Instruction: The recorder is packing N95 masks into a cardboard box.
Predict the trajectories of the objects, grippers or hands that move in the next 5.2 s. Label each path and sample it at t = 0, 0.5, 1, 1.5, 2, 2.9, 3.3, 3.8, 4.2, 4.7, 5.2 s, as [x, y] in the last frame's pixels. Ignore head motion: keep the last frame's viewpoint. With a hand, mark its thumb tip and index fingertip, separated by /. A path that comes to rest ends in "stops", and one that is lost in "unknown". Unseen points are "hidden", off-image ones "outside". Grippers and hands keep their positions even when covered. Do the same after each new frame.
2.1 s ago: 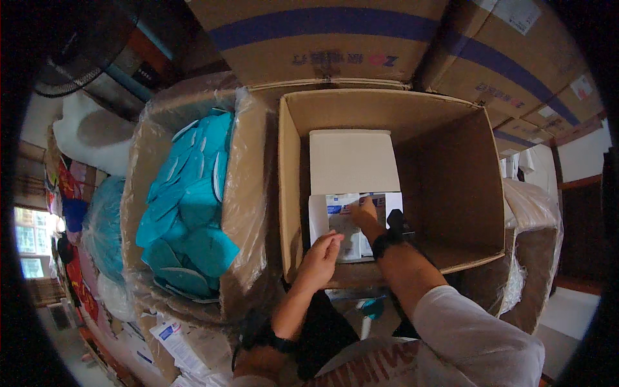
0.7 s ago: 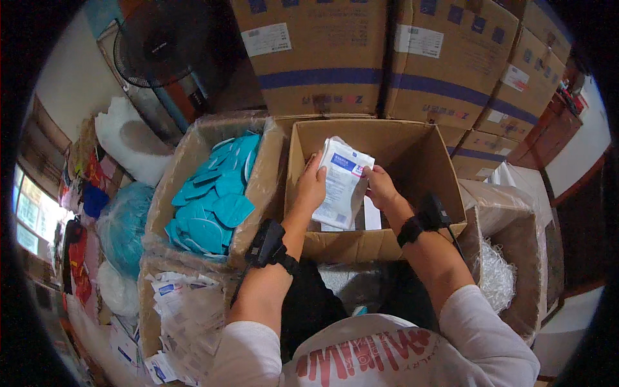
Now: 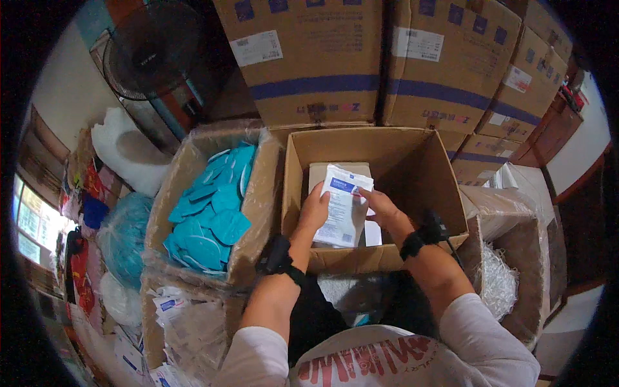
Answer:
bunch of white and blue mask pouches: [342, 206] [330, 278] [328, 337] [289, 307] [307, 311] [297, 303] [297, 311] [260, 327] [193, 324] [200, 315] [196, 346]
bunch of teal N95 masks: hidden hidden hidden hidden hidden [308, 273] [359, 311] [303, 296] [386, 209] [353, 259] [370, 294]
left hand: [328, 192]/[325, 181] [335, 243]/[337, 237] [332, 299]/[329, 301] [266, 262]/[268, 264] [289, 274]/[288, 269] [273, 273]/[273, 270] [264, 287]/[265, 281] [242, 297]/[242, 292] [200, 324]/[195, 319] [196, 311]/[196, 308] [339, 266]/[339, 254]
right hand: [360, 187]/[362, 188] [363, 244]/[361, 241] [347, 305]/[352, 297] [340, 329]/[343, 319] [334, 290]/[331, 281] [326, 273]/[327, 258] [333, 286]/[333, 276] [315, 289]/[314, 291] [408, 202]/[399, 201] [369, 253]/[373, 256] [380, 274]/[375, 257]

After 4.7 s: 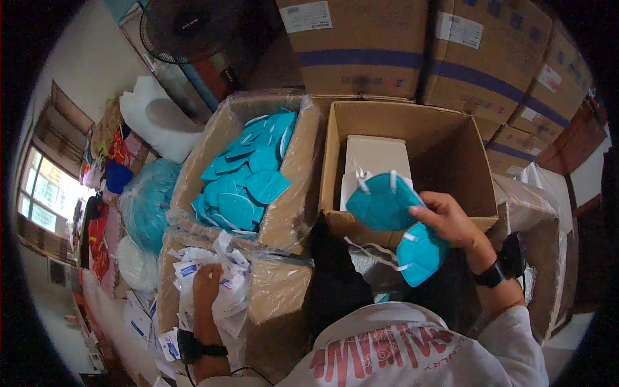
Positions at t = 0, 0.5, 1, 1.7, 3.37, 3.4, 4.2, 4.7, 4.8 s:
bunch of white and blue mask pouches: [224, 276] [219, 291] stops
bunch of teal N95 masks: [397, 218] [411, 254] [408, 250] [392, 224] [411, 248] [412, 249] [311, 190] [383, 290] [372, 268]
left hand: [219, 272]/[219, 269] [382, 223]/[382, 214] [385, 233]/[378, 210] [359, 222]/[368, 204] [416, 210]/[416, 193] [420, 208]/[418, 192] [279, 141]/[291, 152] [405, 266]/[416, 257] [384, 240]/[389, 233]
right hand: [413, 211]/[415, 217] [427, 228]/[421, 213] [388, 211]/[389, 191] [413, 216]/[416, 210] [412, 226]/[416, 207] [411, 225]/[416, 205] [444, 231]/[435, 244] [399, 256]/[397, 251] [396, 260]/[394, 254]

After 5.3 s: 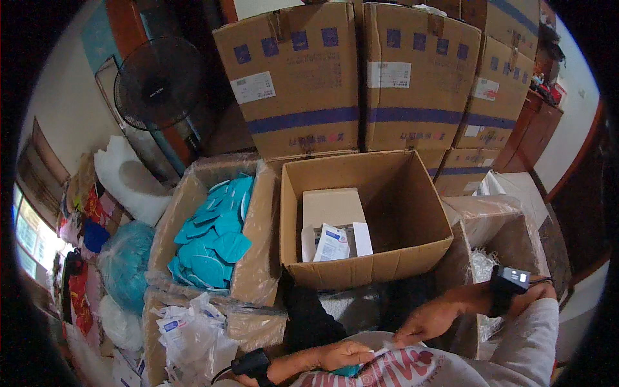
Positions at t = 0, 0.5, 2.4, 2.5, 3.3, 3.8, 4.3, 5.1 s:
bunch of teal N95 masks: [346, 369] [298, 281] [316, 315] [313, 322] [321, 318] [314, 321] [310, 321] [327, 352]
left hand: [371, 358]/[369, 365] [275, 234]/[288, 248] [331, 285]/[333, 277] [332, 293]/[337, 299] [320, 277]/[333, 275] [328, 288]/[333, 293] [324, 290]/[319, 284] [351, 337]/[339, 342]
right hand: [401, 349]/[405, 350] [418, 232]/[411, 242] [330, 278]/[327, 277] [335, 272]/[334, 272] [333, 289]/[329, 282] [338, 294]/[334, 282] [337, 288]/[338, 286] [353, 334]/[355, 333]

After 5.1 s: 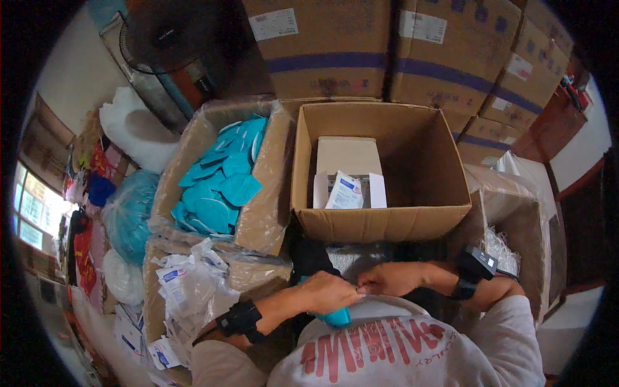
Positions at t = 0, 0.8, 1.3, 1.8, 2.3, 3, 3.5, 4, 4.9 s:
bunch of teal N95 masks: [333, 312] [339, 308] [343, 333] [332, 331] [319, 291] [303, 256] [321, 257] [261, 169] [311, 188]
left hand: [359, 296]/[345, 301] [351, 279]/[346, 296] [363, 327]/[352, 329] [344, 330]/[334, 330] [333, 263]/[333, 244] [283, 205]/[297, 222] [314, 195]/[316, 221] [232, 132]/[247, 154] [293, 202]/[309, 211]
right hand: [363, 294]/[363, 293] [407, 260]/[405, 270] [397, 318]/[402, 322] [436, 280]/[447, 287] [369, 270]/[367, 265] [327, 278]/[322, 275] [335, 250]/[334, 255] [313, 270]/[313, 269] [302, 221]/[303, 216]

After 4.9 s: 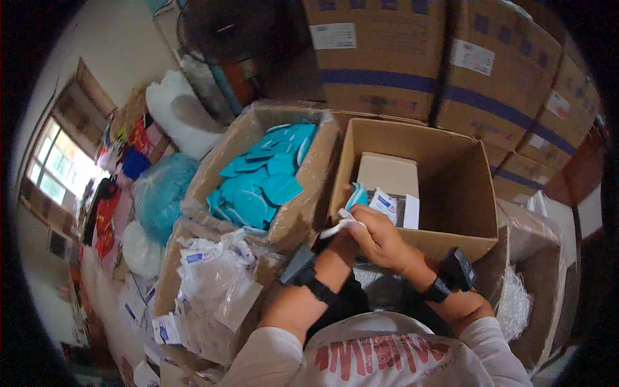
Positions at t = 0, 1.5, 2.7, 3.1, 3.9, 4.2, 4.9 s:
bunch of teal N95 masks: [357, 198] [281, 194] [260, 181] stops
bunch of white and blue mask pouches: hidden hidden [391, 229] [389, 229] [395, 189] [390, 216] [368, 286]
left hand: [334, 210]/[347, 221] [284, 202]/[275, 175] [389, 205]/[380, 196] [389, 220]/[376, 213] [386, 173]/[384, 173] [404, 198]/[403, 190] [378, 254]/[380, 259]
right hand: [348, 225]/[349, 222] [515, 253]/[516, 257] [401, 224]/[409, 221] [402, 224]/[409, 229] [420, 189]/[424, 178] [417, 208]/[418, 201] [396, 287]/[406, 281]

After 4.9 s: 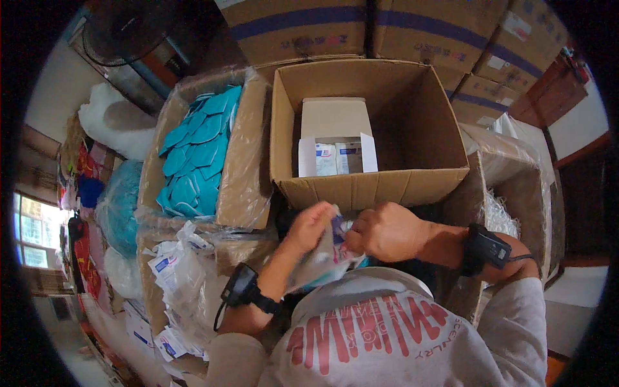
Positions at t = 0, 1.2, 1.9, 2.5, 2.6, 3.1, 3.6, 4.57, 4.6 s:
bunch of white and blue mask pouches: [326, 252] [288, 209] [288, 238] [281, 236] [282, 237] [278, 240] [273, 236] [286, 246] [285, 247]
bunch of teal N95 masks: hidden [409, 137] [356, 249] [349, 263] [355, 267] [316, 264] [325, 243] [353, 242] [352, 241]
left hand: [331, 211]/[334, 215] [246, 198]/[251, 193] [280, 221]/[280, 214] [261, 229]/[261, 225] [255, 231]/[256, 228] [256, 192]/[260, 191] [252, 203]/[253, 200] [285, 215]/[285, 207] [284, 215]/[285, 207]
right hand: [357, 249]/[367, 239] [440, 100]/[412, 101] [312, 227]/[316, 219] [313, 251]/[307, 229] [318, 261]/[314, 236] [324, 261]/[320, 251] [316, 231]/[304, 218] [321, 228]/[327, 218] [320, 226]/[327, 216]

